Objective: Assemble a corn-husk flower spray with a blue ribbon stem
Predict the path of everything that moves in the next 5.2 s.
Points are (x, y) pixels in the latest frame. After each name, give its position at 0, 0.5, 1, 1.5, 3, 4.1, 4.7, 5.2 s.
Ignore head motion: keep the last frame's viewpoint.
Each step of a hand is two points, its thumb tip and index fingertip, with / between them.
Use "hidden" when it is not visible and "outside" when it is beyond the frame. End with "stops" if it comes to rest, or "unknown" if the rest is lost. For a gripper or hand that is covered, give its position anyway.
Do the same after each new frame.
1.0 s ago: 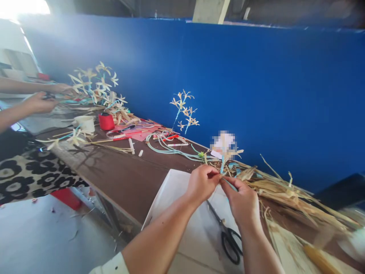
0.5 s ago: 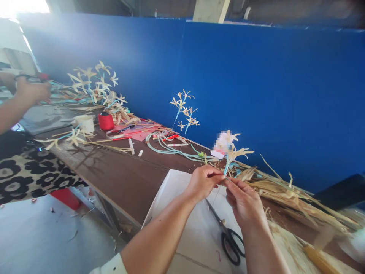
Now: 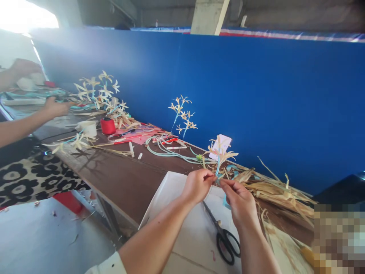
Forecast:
corn-husk flower spray with blue ribbon stem: (219, 164) (220, 164) (227, 163) (221, 165) (216, 160) (216, 163) (236, 168) (246, 172)
black-handled scissors: (220, 230) (220, 230) (220, 230) (222, 236) (227, 229) (229, 230) (254, 239) (257, 236)
left hand: (216, 177)/(217, 179) (217, 176)/(216, 179) (218, 175)/(218, 179) (214, 176)/(215, 180) (215, 174)/(215, 180) (218, 182)/(217, 181) (251, 189)/(234, 190) (260, 191)/(245, 192)
right hand: (223, 181)/(220, 181) (231, 180)/(229, 180) (244, 238)/(235, 227) (242, 264)/(227, 243) (235, 248)/(222, 228) (238, 250)/(223, 227) outside/(249, 238) (277, 264)/(252, 230)

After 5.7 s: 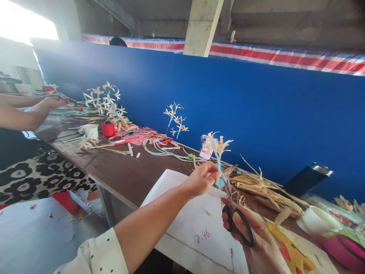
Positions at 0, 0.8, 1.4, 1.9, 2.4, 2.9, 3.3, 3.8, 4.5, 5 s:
corn-husk flower spray with blue ribbon stem: (218, 160) (217, 161) (220, 164) (221, 166) (220, 166) (221, 166) (222, 170) (220, 172) stops
black-handled scissors: (232, 207) (225, 206) (227, 210) (227, 211) (228, 214) (228, 213) (228, 214) (228, 217) (226, 215) (224, 212)
left hand: (225, 172)/(219, 175) (219, 173)/(216, 176) (222, 178)/(219, 180) (223, 179)/(220, 182) (222, 180)/(219, 183) (222, 180)/(219, 183) (223, 185)/(220, 187) (221, 187)/(217, 189) (218, 190)/(215, 191) (217, 191)/(214, 192)
right hand: (237, 211)/(226, 202) (225, 210)/(222, 199) (223, 212)/(223, 206) (220, 212)/(219, 209) (219, 212)/(217, 212) (220, 210)/(217, 212) (219, 212)/(218, 213) (219, 212)/(224, 229) (219, 211)/(222, 229) (221, 211)/(220, 226)

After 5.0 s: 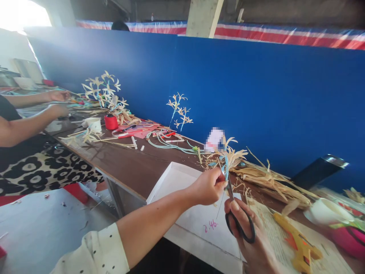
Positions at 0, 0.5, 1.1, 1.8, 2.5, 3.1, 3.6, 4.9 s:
corn-husk flower spray with blue ribbon stem: (228, 167) (225, 168) (223, 167) (221, 168) (200, 144) (194, 117) (196, 137) (204, 142)
black-handled scissors: (233, 205) (230, 203) (225, 200) (222, 200) (234, 199) (216, 194) (207, 196) (208, 194)
left hand: (226, 184)/(222, 185) (223, 184)/(220, 184) (220, 183)/(217, 184) (217, 185)/(214, 186) (206, 152)/(204, 155) (202, 123)/(200, 128) (204, 141)/(200, 146) (208, 150)/(207, 152)
right hand: (230, 204)/(228, 218) (229, 203)/(223, 212) (228, 202)/(218, 205) (221, 199)/(217, 210) (226, 198)/(240, 204) (213, 201)/(222, 197) (216, 210)/(212, 200) (214, 156)/(213, 154)

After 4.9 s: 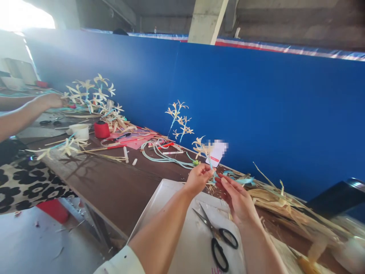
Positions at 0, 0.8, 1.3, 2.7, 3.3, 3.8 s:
corn-husk flower spray with blue ribbon stem: (209, 160) (214, 165) (215, 166) (217, 171) stops
left hand: (214, 171)/(213, 173) (219, 177)/(217, 178) (217, 178)/(216, 179) (219, 183)/(218, 185) stops
right hand: (222, 180)/(220, 175) (224, 180)/(222, 183) (224, 181)/(221, 183) (225, 182)/(222, 184) stops

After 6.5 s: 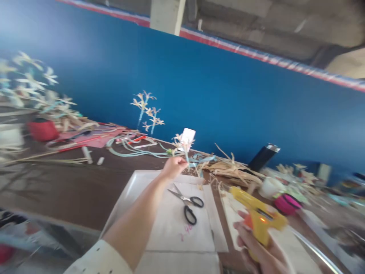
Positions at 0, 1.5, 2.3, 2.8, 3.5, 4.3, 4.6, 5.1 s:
corn-husk flower spray with blue ribbon stem: (186, 155) (189, 156) (192, 157) stops
yellow hot glue gun: (259, 215) (222, 192) (220, 188) (220, 188) (219, 188) (219, 188) (218, 188) (220, 191)
right hand: (238, 225)/(238, 223) (212, 203)/(216, 218) (210, 198)/(214, 212) (210, 197)/(214, 212) (208, 196)/(214, 211) (208, 197)/(213, 212) (208, 197)/(213, 213) (209, 201)/(213, 213)

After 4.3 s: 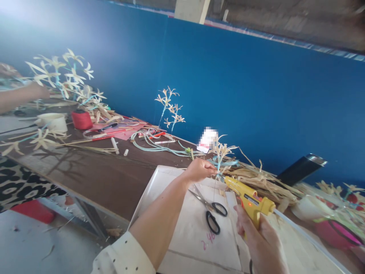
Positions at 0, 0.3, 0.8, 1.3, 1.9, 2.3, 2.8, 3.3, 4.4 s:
yellow hot glue gun: (252, 200) (251, 201) (253, 204) (254, 203) (254, 201) (254, 200) (251, 201) (251, 201) (311, 240)
right hand: (238, 208)/(242, 227) (238, 209)/(242, 227) (240, 214)/(242, 228) (241, 211)/(239, 218) (241, 209)/(241, 217) (239, 208)/(243, 224) (238, 210)/(242, 224) (237, 210)/(242, 228) (295, 236)/(301, 239)

